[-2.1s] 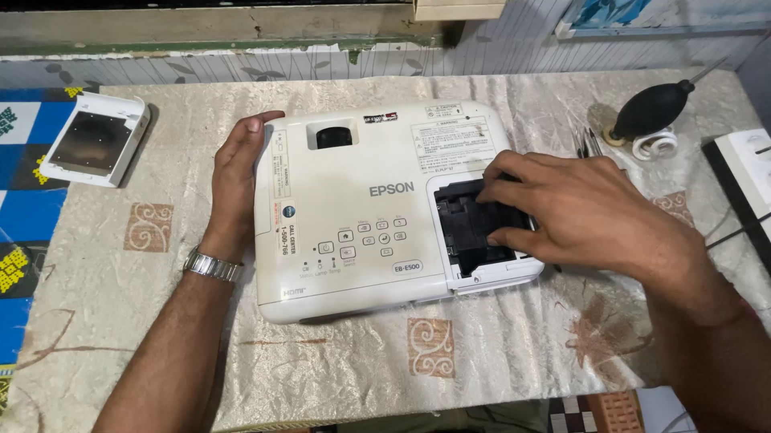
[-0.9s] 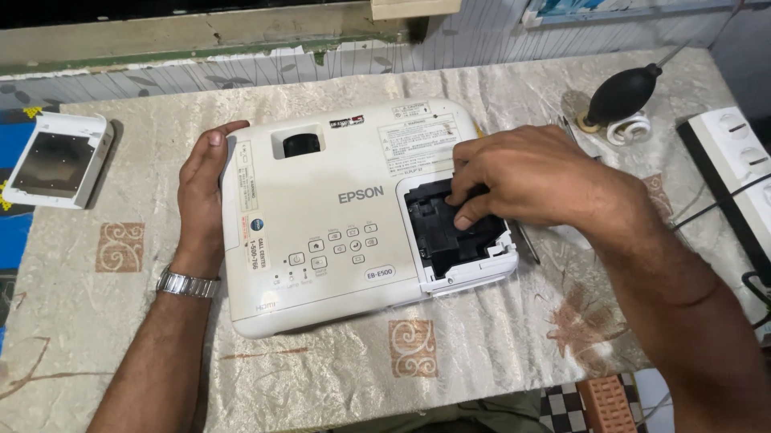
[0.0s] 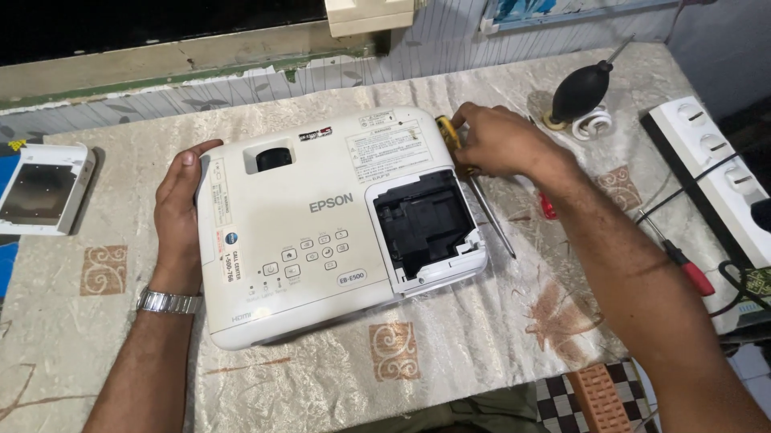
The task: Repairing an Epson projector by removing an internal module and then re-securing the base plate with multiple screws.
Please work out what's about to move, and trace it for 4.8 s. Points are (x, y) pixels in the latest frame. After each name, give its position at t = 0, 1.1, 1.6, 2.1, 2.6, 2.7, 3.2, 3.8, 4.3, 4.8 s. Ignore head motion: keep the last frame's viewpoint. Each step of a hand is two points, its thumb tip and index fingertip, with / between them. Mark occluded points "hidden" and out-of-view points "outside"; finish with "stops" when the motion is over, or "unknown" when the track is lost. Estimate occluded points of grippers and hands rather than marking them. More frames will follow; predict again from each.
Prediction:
yellow-handled screwdriver: (460, 154) (398, 80) (386, 94) (381, 100) (379, 99) (377, 101) (371, 111) (400, 108) (436, 116) (383, 127)
left hand: (192, 157)/(216, 141) (418, 195)/(398, 192) (394, 196)/(382, 201) (381, 200)/(381, 204) (371, 200)/(386, 197) (378, 197)/(384, 201) (384, 199)/(377, 204) (409, 185)/(393, 178) (423, 189)/(400, 179) (403, 188)/(387, 188)
right hand: (459, 162)/(460, 135) (387, 96)/outside (381, 109)/outside (377, 114)/outside (374, 112)/outside (373, 114)/outside (364, 131)/(356, 5) (373, 109)/(393, 24) (421, 123)/(421, 52) (382, 155)/(360, 44)

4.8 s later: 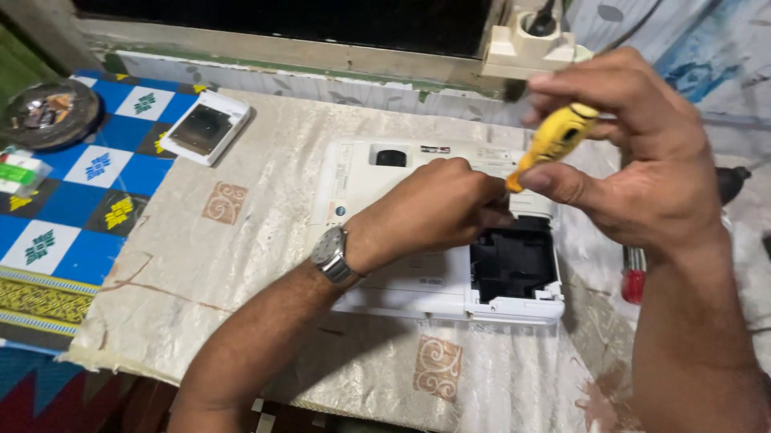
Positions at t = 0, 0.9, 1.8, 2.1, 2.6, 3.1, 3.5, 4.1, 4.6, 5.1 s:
yellow-handled screwdriver: (536, 156) (539, 161) (538, 154) (546, 153) (599, 157) (564, 179) (551, 191) (575, 194) (550, 199) (551, 201)
left hand: (503, 219)/(487, 215) (501, 221)/(482, 221) (447, 229)/(480, 216) (446, 228)/(474, 218) (507, 231)/(503, 230) (484, 267)/(477, 263) (476, 271)/(473, 267) (505, 275)/(467, 267) (479, 264)/(483, 265) (516, 265)/(474, 252)
right hand: (522, 179)/(541, 86) (503, 174)/(539, 120) (489, 176)/(535, 105) (520, 173)/(539, 72) (556, 123)/(608, 97) (541, 157)/(564, 131) (503, 196)/(529, 143) (509, 240)/(541, 174) (559, 207)/(515, 131) (552, 181)/(542, 135)

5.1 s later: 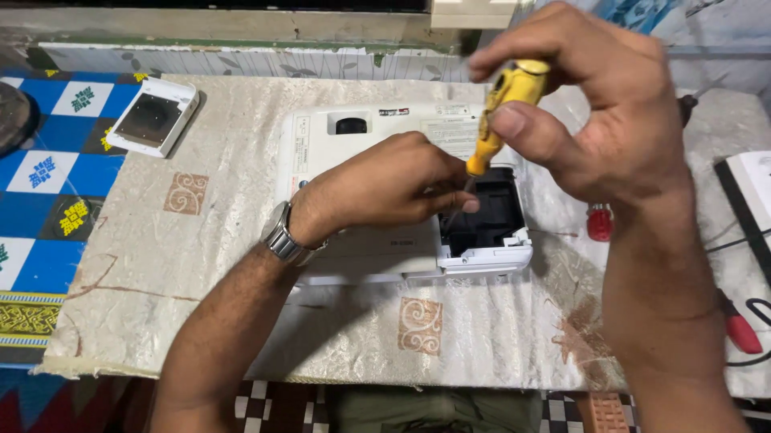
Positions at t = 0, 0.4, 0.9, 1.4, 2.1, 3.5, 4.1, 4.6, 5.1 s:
white Epson projector: (398, 192) (398, 192) (398, 192) (398, 192) (398, 192) (398, 192) (401, 193) (401, 192) (406, 163)
yellow-handled screwdriver: (494, 132) (489, 133) (488, 127) (471, 125) (503, 156) (614, 152) (536, 189) (534, 180) (532, 170)
left hand: (477, 209)/(437, 203) (459, 219)/(436, 216) (464, 213)/(446, 210) (460, 210)/(442, 204) (405, 239)/(467, 196) (276, 139)/(315, 123) (274, 164)/(284, 148) (274, 172)/(284, 145) (279, 140)/(283, 121)
right hand: (490, 110)/(480, 67) (445, 145)/(490, 81) (444, 149)/(513, 46) (442, 147)/(488, 42) (463, 192)/(481, 118) (624, 169)/(641, 167) (543, 230)/(529, 216) (525, 175)/(498, 166) (524, 145)/(492, 147)

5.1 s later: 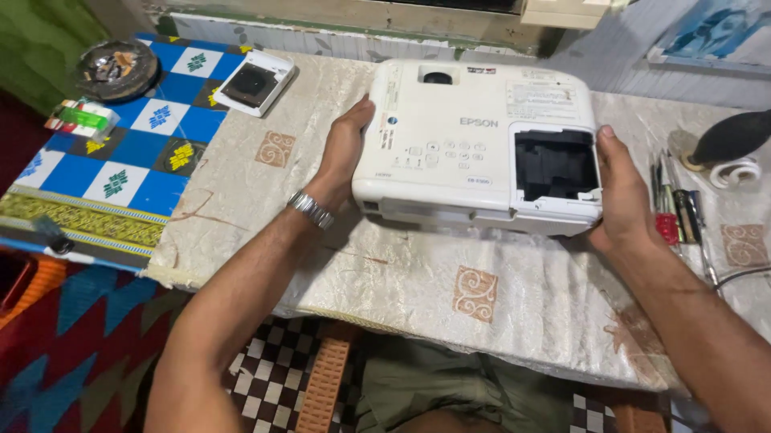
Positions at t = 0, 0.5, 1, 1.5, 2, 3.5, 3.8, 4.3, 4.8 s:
white Epson projector: (478, 144) (462, 134) stops
white lamp cover: (254, 83) (254, 83) (261, 74) (271, 70) (441, 81) (556, 150) (552, 150) (546, 151) (543, 155)
left hand: (372, 106)/(372, 94) (365, 91)/(363, 72) (285, 101)/(280, 90) (259, 88)/(262, 78) (420, 91)/(427, 61) (510, 210)/(544, 93) (502, 205)/(539, 103) (501, 204)/(533, 103) (497, 211)/(535, 107)
right hand: (604, 129)/(568, 132) (574, 119)/(548, 123) (645, 108)/(620, 99) (584, 131)/(580, 117) (474, 138)/(498, 61) (599, 173)/(588, 170) (592, 170)/(583, 163) (589, 179)/(582, 173) (586, 188)/(583, 179)

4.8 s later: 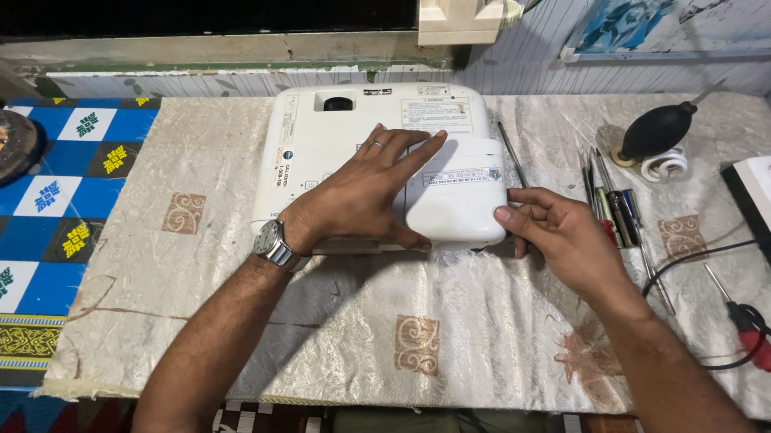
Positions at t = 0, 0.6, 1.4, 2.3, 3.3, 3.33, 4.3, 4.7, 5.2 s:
left hand: (421, 255)/(441, 139) (421, 243)/(439, 132) (431, 246)/(447, 127) (422, 219)/(440, 156) (417, 230)/(434, 151) (417, 230)/(433, 154) (410, 229)/(426, 159) (393, 178)/(397, 125) (260, 136)/(281, 148)
right hand: (508, 219)/(508, 203) (512, 208)/(509, 192) (512, 213)/(506, 190) (489, 227)/(513, 163) (487, 238)/(499, 172) (487, 237)/(499, 172) (512, 203)/(511, 177) (529, 197)/(516, 175) (505, 216)/(495, 182)

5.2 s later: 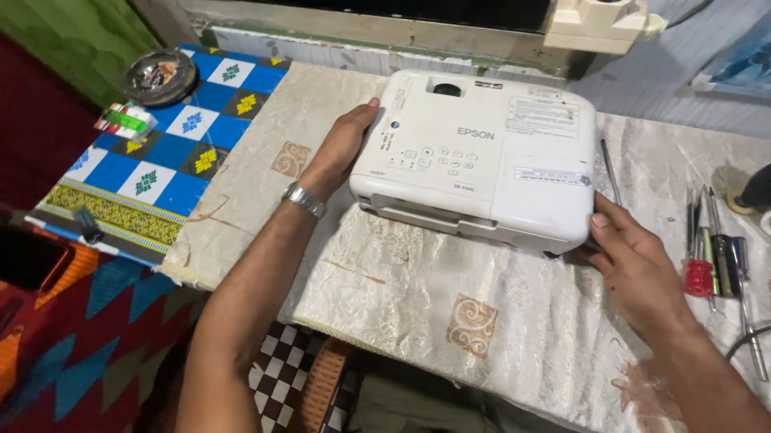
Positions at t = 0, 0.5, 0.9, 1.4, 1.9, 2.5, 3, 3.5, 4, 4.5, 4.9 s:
white Epson projector: (473, 159) (453, 160) (452, 157) (447, 154) (445, 147) stops
white lamp cover: (545, 189) (519, 192) (515, 189) (510, 193) (503, 186) stops
yellow-handled screwdriver: (618, 198) (618, 198) (618, 198) (618, 198) (641, 216) (657, 209) (684, 244) (680, 268) (671, 265) (670, 254) (666, 260)
left hand: (377, 102)/(390, 118) (358, 92)/(381, 107) (357, 96)/(378, 107) (358, 104)/(371, 109) (359, 100)/(360, 134) (355, 100)/(370, 121) (506, 225)/(503, 231) (602, 290)/(600, 222) (601, 287)/(589, 209) (597, 282)/(582, 204) (589, 288)/(597, 271)
right hand: (593, 221)/(588, 190) (583, 232)/(567, 199) (572, 233)/(563, 198) (568, 238)/(561, 208) (634, 208)/(635, 202) (669, 215)/(667, 223) (687, 259)/(677, 257) (691, 282)/(677, 277) (682, 278)/(666, 266) (672, 270)/(662, 253) (666, 267)/(669, 267)

